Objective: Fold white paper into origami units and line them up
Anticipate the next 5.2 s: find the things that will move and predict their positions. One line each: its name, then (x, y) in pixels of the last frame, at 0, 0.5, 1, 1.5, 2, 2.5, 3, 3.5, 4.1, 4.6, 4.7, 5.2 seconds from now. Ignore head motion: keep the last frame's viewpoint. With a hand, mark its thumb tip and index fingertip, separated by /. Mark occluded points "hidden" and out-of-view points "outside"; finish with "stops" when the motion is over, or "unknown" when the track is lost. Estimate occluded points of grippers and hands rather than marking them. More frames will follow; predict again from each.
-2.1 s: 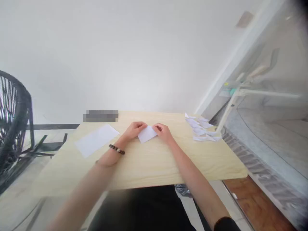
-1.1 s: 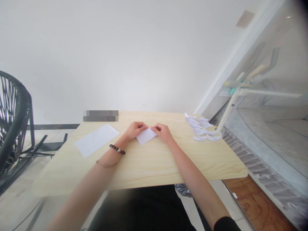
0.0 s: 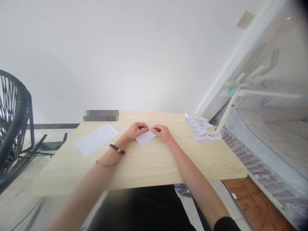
folded white paper: (145, 138) (145, 139) (145, 139) (147, 134) (148, 134) (149, 133) (151, 135) (151, 130) (150, 124) stops
left hand: (149, 129)/(149, 131) (149, 130)/(149, 131) (149, 130)/(149, 131) (148, 126)/(148, 128) (147, 126)/(148, 128) (146, 125)/(148, 125) (147, 129)/(150, 129) (146, 129)/(148, 128) (147, 130)/(150, 128) (149, 134)/(151, 128) (149, 134)/(151, 128) (150, 137)/(151, 132)
right hand: (152, 130)/(151, 132) (152, 131)/(151, 132) (152, 131)/(151, 132) (154, 127)/(154, 128) (156, 125)/(155, 127) (157, 124)/(156, 127) (156, 125)/(158, 125) (154, 129)/(153, 129) (151, 130)/(152, 130) (155, 128)/(154, 129) (155, 128)/(155, 130) (154, 127)/(157, 129)

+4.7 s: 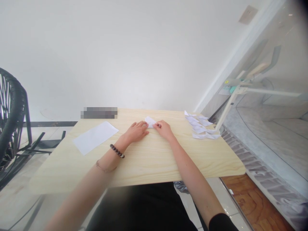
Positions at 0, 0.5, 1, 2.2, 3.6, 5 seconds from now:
left hand: (148, 132)/(150, 126) (149, 135)/(150, 130) (149, 135)/(152, 129) (151, 136)/(151, 131) (146, 135)/(150, 133) (147, 135)/(150, 134)
right hand: (154, 125)/(154, 128) (154, 125)/(157, 127) (154, 125)/(157, 127) (159, 127)/(158, 123) (152, 130)/(156, 125) (156, 127)/(157, 121)

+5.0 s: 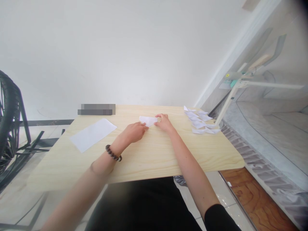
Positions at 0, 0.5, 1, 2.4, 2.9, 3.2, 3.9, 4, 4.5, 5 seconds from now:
left hand: (145, 131)/(149, 130) (146, 131)/(150, 130) (146, 131)/(150, 130) (147, 128)/(147, 118) (146, 127)/(146, 120) (145, 126)/(146, 120) (146, 127)/(146, 124) (146, 127)/(146, 124) (146, 127)/(146, 125) (144, 125)/(144, 118)
right hand: (155, 123)/(156, 117) (151, 125)/(156, 118) (156, 123)/(156, 116) (149, 127)/(152, 118) (149, 126)/(152, 119) (150, 125)/(152, 119) (150, 126)/(150, 124) (150, 126)/(150, 124) (149, 128)/(151, 124) (151, 125)/(151, 120)

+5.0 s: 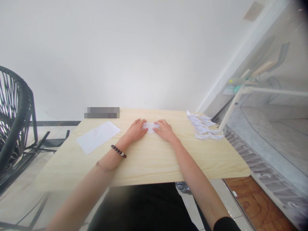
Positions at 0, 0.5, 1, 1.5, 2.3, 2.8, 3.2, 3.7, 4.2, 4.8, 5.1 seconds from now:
left hand: (147, 129)/(147, 122) (148, 129)/(148, 122) (147, 129)/(147, 124) (148, 129)/(148, 123) (147, 129)/(148, 122) (148, 130)/(148, 123) (148, 130)/(150, 122) (148, 130)/(150, 123) (148, 130)/(149, 125) (149, 130)/(152, 128) (149, 131)/(151, 130)
right hand: (154, 129)/(154, 123) (154, 129)/(155, 123) (154, 129)/(155, 124) (154, 130)/(155, 123) (153, 131)/(155, 123) (157, 126)/(155, 124) (157, 125)/(156, 125) (156, 124)/(155, 125) (154, 129)/(154, 125) (155, 129)/(154, 129) (154, 128)/(155, 131)

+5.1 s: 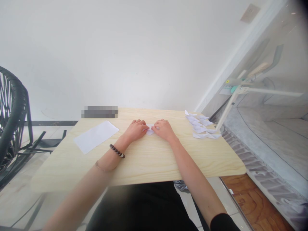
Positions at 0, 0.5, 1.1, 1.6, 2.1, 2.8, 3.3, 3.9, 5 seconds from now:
folded white paper: (150, 130) (150, 128) (149, 127) (148, 123) (148, 123) (150, 127) (148, 125) (147, 127) (150, 123)
left hand: (148, 130)/(150, 130) (147, 132)/(147, 132) (147, 128)/(146, 121) (148, 125)/(141, 114) (148, 125)/(144, 116) (146, 128)/(149, 121) (148, 126)/(147, 121) (147, 126)/(147, 123) (146, 125)/(148, 125)
right hand: (153, 127)/(153, 131) (154, 129)/(153, 129) (155, 128)/(155, 128) (154, 124)/(156, 115) (151, 125)/(153, 118) (155, 126)/(155, 118) (152, 126)/(152, 120) (155, 129)/(152, 119) (157, 124)/(156, 119)

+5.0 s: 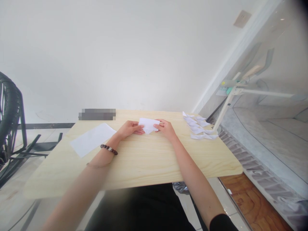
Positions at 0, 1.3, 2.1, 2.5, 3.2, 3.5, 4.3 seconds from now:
right hand: (155, 126)/(154, 121) (150, 129)/(150, 123) (152, 127)/(151, 121) (153, 126)/(152, 123) (154, 125)/(152, 126) (154, 124)/(152, 126) (154, 131)/(152, 129)

